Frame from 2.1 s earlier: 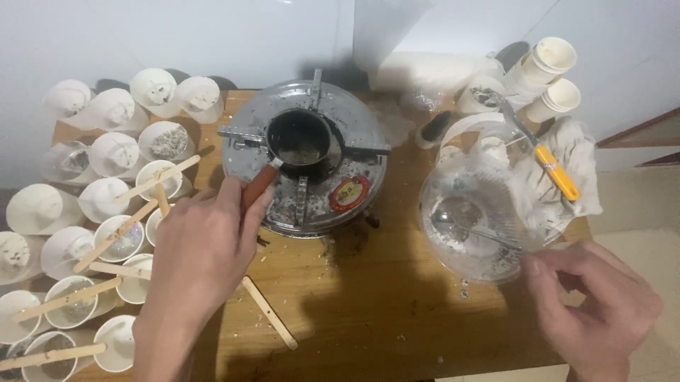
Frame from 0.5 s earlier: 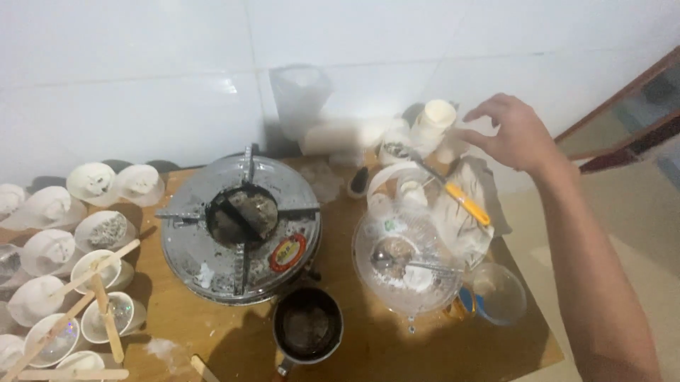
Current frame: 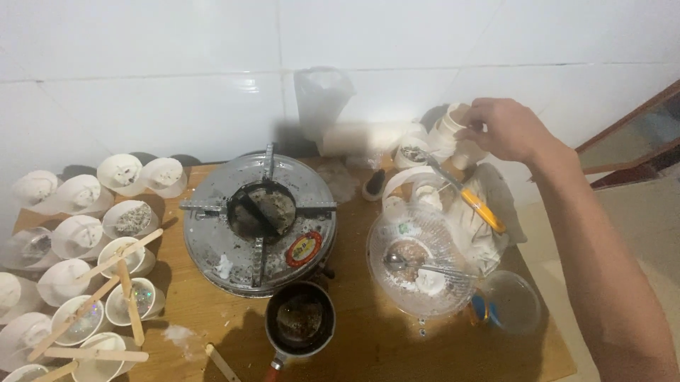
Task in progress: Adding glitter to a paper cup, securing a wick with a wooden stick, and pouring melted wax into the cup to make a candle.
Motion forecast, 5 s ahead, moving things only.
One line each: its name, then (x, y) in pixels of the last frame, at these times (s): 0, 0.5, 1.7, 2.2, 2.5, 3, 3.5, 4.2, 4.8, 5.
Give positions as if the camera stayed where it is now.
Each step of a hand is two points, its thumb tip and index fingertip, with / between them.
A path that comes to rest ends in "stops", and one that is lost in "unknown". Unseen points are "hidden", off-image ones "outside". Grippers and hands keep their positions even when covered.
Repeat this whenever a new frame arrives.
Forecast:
small metal pot with wooden handle: hidden (307, 317) (281, 322) (297, 314) (297, 310) (305, 307) (302, 304) (300, 300) stops
metal spoon: (427, 267) (427, 267) (426, 266) (445, 247) (337, 333) (330, 332) (330, 324) (319, 330) (331, 322) (319, 314)
white paper cup: (459, 117) (519, 113) (330, 344) stops
right hand: (461, 132)/(468, 130) (513, 135)/(515, 138) (452, 272)/(453, 255) (470, 254)/(466, 254) (407, 379)/(395, 352) (356, 359)/(363, 347) (360, 354)/(361, 344) (333, 354)/(341, 345) (358, 356)/(358, 342) (336, 345)/(342, 335)

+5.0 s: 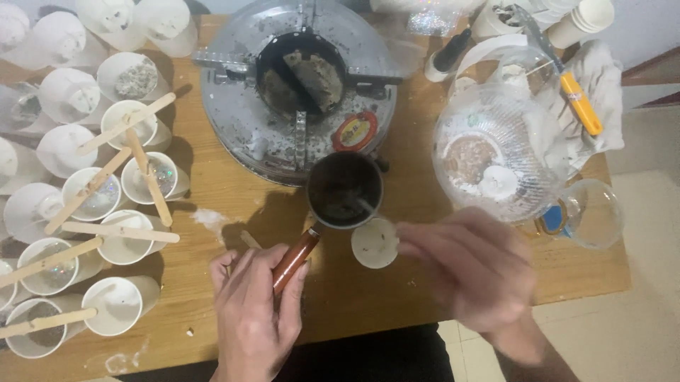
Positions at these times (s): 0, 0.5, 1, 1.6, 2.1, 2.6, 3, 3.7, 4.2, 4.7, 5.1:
small metal pot with wooden handle: (344, 190) (352, 183) (356, 173) (340, 174) (340, 173) (343, 176) (346, 180) (362, 194) (361, 210) (362, 213) (367, 217)
metal spoon: (372, 211) (372, 223) (389, 214) (381, 197) (387, 190) (374, 216) (384, 211) (411, 214) (405, 234) (403, 244) (413, 250)
left hand: (301, 267)/(291, 261) (303, 258)/(297, 252) (308, 252)/(301, 242) (299, 255)/(291, 241) (299, 255)/(287, 240) (300, 256)/(292, 244) (301, 260)/(293, 250) (313, 267)/(303, 257) (307, 274)/(298, 264) (300, 277)/(294, 264) (296, 282)/(294, 266)
right hand: (394, 247)/(403, 237) (391, 257)/(403, 245) (414, 243)/(425, 238) (403, 227)/(413, 218) (412, 230)/(418, 212) (399, 251)/(406, 235) (406, 248)/(413, 233) (455, 253)/(451, 233) (446, 269)/(438, 251) (440, 269)/(434, 255) (437, 277)/(438, 261)

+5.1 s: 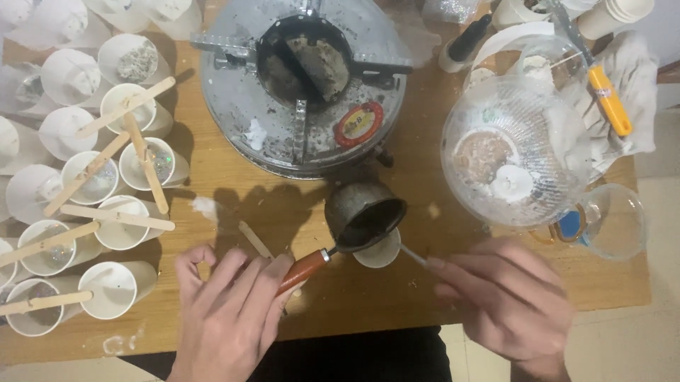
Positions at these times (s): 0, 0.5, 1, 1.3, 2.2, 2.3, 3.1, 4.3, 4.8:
small metal pot with wooden handle: (363, 214) (367, 215) (368, 216) (371, 220) (369, 225) (369, 225) (364, 225) (371, 158) (293, 39)
metal spoon: (409, 253) (417, 240) (407, 253) (416, 252) (418, 267) (427, 253) (423, 260) (420, 153) (252, 33)
left hand: (284, 279)/(285, 261) (283, 273)/(287, 266) (288, 273)/(285, 266) (272, 265)/(285, 263) (267, 241)/(281, 260) (266, 241)/(279, 263) (274, 246)/(277, 261) (305, 240)/(297, 232) (256, 117)/(262, 120)
right hand: (433, 282)/(435, 265) (444, 270)/(450, 258) (435, 287)/(431, 267) (448, 289)/(445, 271) (458, 303)/(459, 287) (462, 295)/(457, 272) (472, 303)/(465, 283) (485, 140)/(466, 168) (506, 222)/(493, 203)

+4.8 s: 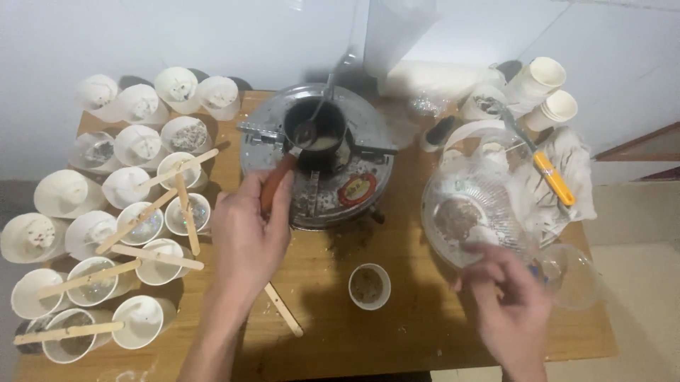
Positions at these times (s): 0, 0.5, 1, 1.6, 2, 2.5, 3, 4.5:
white paper cup: (369, 286) (369, 286) (369, 286) (367, 281) (363, 283) (351, 300) (344, 299) (314, 291)
left hand: (286, 181)/(288, 183) (301, 203)/(266, 182) (298, 217)/(257, 201) (259, 308)/(239, 293) (318, 302)/(322, 269) (327, 306)/(324, 261) (287, 295)/(289, 258) (313, 336)/(255, 306)
right hand: (474, 269)/(463, 253) (403, 318)/(416, 282) (356, 326)/(387, 262) (350, 300)/(382, 267) (344, 302)/(380, 261) (330, 329)/(366, 271) (326, 326)/(357, 268) (300, 336)/(324, 263)

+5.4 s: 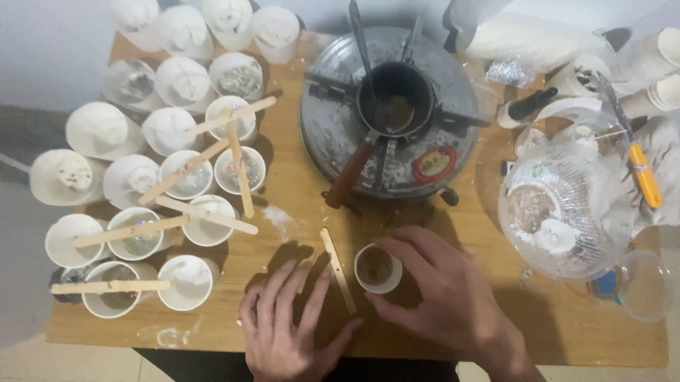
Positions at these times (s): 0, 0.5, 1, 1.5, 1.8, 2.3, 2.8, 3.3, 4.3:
white paper cup: (377, 268) (348, 271) (291, 263) (284, 246) (289, 243) (289, 243) (292, 241) (296, 229) (293, 180)
left hand: (362, 312)/(327, 271) (344, 321)/(309, 293) (300, 323)/(294, 321) (301, 308)/(296, 314) (300, 308)/(293, 313) (286, 329)/(248, 342) (288, 327)/(254, 344) (289, 324)/(254, 336) (299, 318)/(268, 328)
right hand: (369, 289)/(380, 246) (340, 293)/(348, 246) (286, 289)/(304, 258) (273, 263)/(316, 272) (278, 276)/(325, 273) (321, 314)/(311, 286) (305, 317)/(279, 273) (288, 313)/(281, 254) (273, 268)/(275, 203)

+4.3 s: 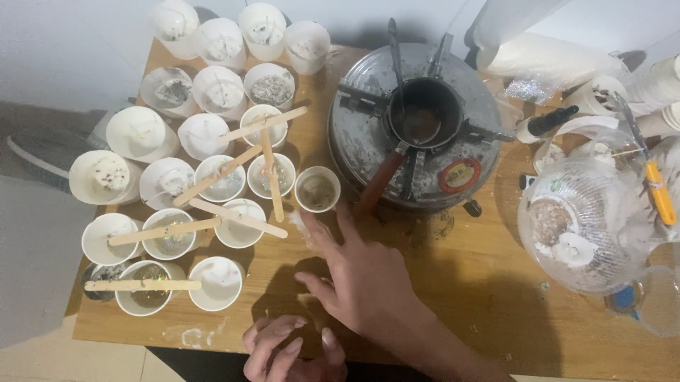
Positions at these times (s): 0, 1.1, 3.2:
left hand: (322, 327)/(294, 336) (323, 327)/(317, 322) (355, 334)/(331, 332)
right hand: (298, 276)/(302, 212) (433, 331)/(440, 335) outside

